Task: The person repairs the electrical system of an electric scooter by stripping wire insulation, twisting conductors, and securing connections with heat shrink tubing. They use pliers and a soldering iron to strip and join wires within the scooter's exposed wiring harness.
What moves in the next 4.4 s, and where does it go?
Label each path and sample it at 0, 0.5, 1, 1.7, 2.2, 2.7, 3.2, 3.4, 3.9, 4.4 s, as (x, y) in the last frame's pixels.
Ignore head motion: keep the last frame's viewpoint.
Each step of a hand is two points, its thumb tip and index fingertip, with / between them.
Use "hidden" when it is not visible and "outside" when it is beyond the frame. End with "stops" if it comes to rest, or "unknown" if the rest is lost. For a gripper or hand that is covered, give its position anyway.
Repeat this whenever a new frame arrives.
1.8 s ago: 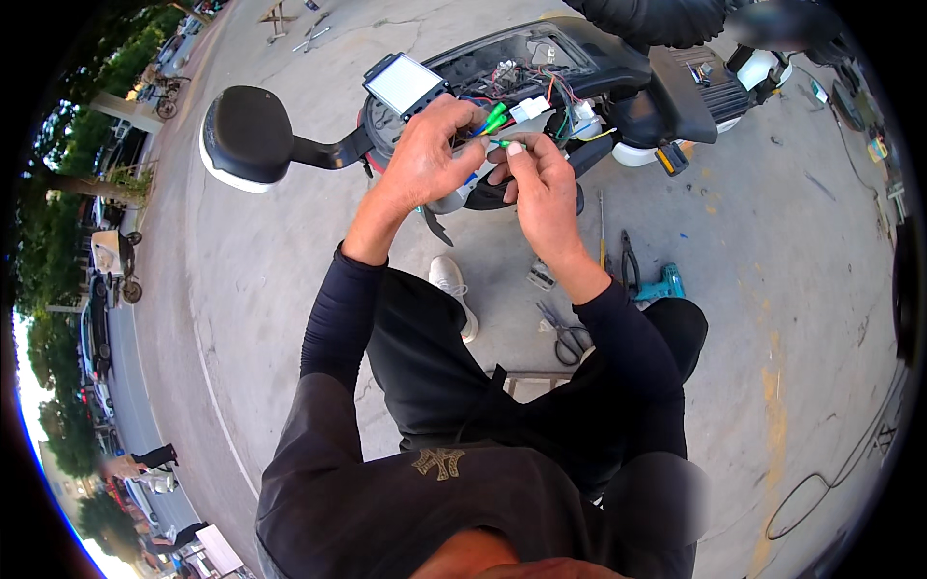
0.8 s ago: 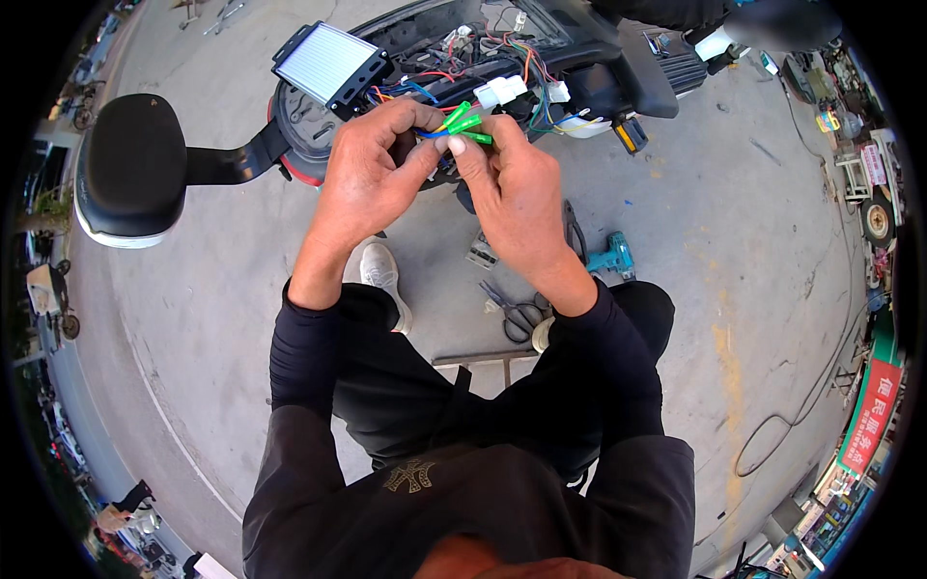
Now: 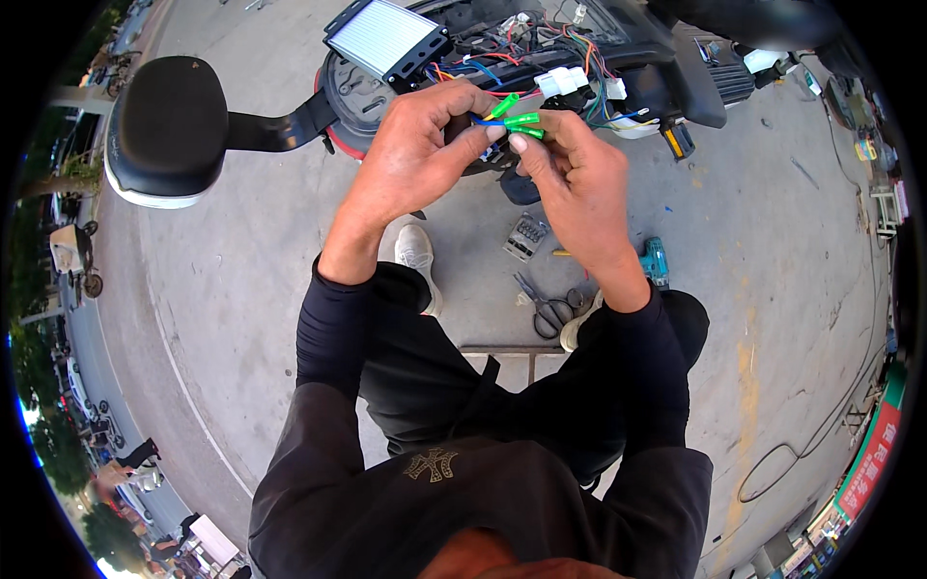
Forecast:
controller wire bunch with green connector sleeves: (510, 119) (500, 121) (500, 115) (507, 132) (507, 133) stops
green scooter harness wire: (595, 106) (595, 106) (595, 106) (595, 106) (595, 106) (536, 126) stops
left hand: (489, 134)/(488, 120) (480, 131)/(490, 115) (488, 132)/(487, 114) (495, 144)/(518, 101) (495, 135)/(514, 111) (501, 136)/(514, 118) (512, 135)/(515, 122) stops
right hand: (507, 140)/(522, 128) (503, 138)/(515, 135) (506, 132)/(506, 121) (524, 131)/(517, 120) (552, 155)/(569, 133) (558, 120)/(558, 101) (554, 125)/(558, 116) (557, 131)/(559, 121) (554, 138)/(555, 126) (552, 137)/(551, 124)

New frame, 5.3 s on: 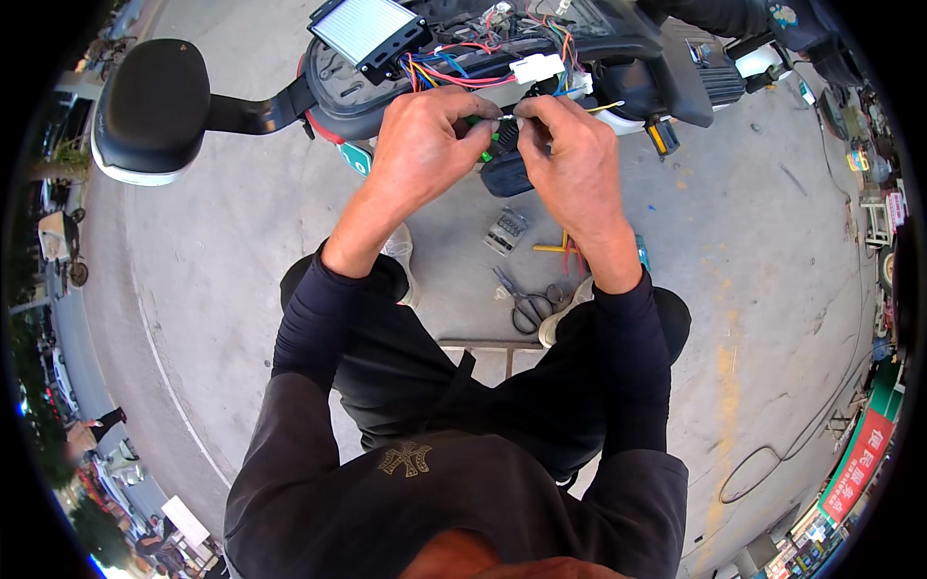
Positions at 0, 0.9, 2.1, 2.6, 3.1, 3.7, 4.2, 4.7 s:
controller wire bunch with green connector sleeves: (487, 124) (496, 120) (497, 127) (506, 127) (499, 124) (491, 121) (494, 109) (504, 108)
green scooter harness wire: (517, 117) (519, 123) (517, 113) (523, 118) (524, 115) (524, 112) (537, 102) (543, 99)
black pliers: (571, 248) (571, 248) (571, 248) (571, 248) (571, 248) (608, 214) (603, 223) (534, 214)
left hand: (486, 125)/(490, 113) (488, 119)/(491, 108) (492, 118)/(495, 106) (498, 116)/(498, 108) (494, 99)/(494, 92) (481, 117)/(483, 114) (490, 113)/(496, 98) (497, 106)/(501, 92)
right hand: (525, 127)/(527, 116) (525, 126)/(524, 114) (535, 132)/(530, 114) (532, 131)/(527, 110) (617, 230)/(608, 241) (584, 242)/(598, 235) (559, 214)/(559, 211) (511, 219)/(534, 187)

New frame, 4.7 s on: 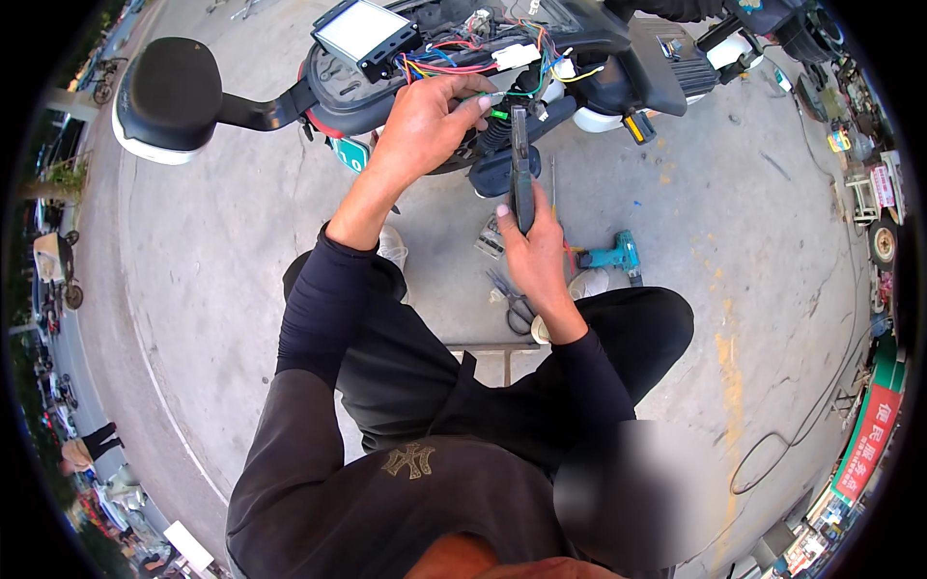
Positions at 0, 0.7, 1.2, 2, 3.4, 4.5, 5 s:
green scooter harness wire: (524, 94) (531, 93) (531, 93) (532, 92) (543, 91) stops
black pliers: (521, 168) (516, 152) (514, 150) (516, 148) (531, 160) (527, 146) (524, 140)
right hand: (502, 209)/(521, 179) (502, 185)/(528, 148) (499, 178)/(520, 147) (498, 167)/(513, 162) (508, 195)/(520, 194) (499, 171)/(501, 165) (497, 173)/(504, 163)

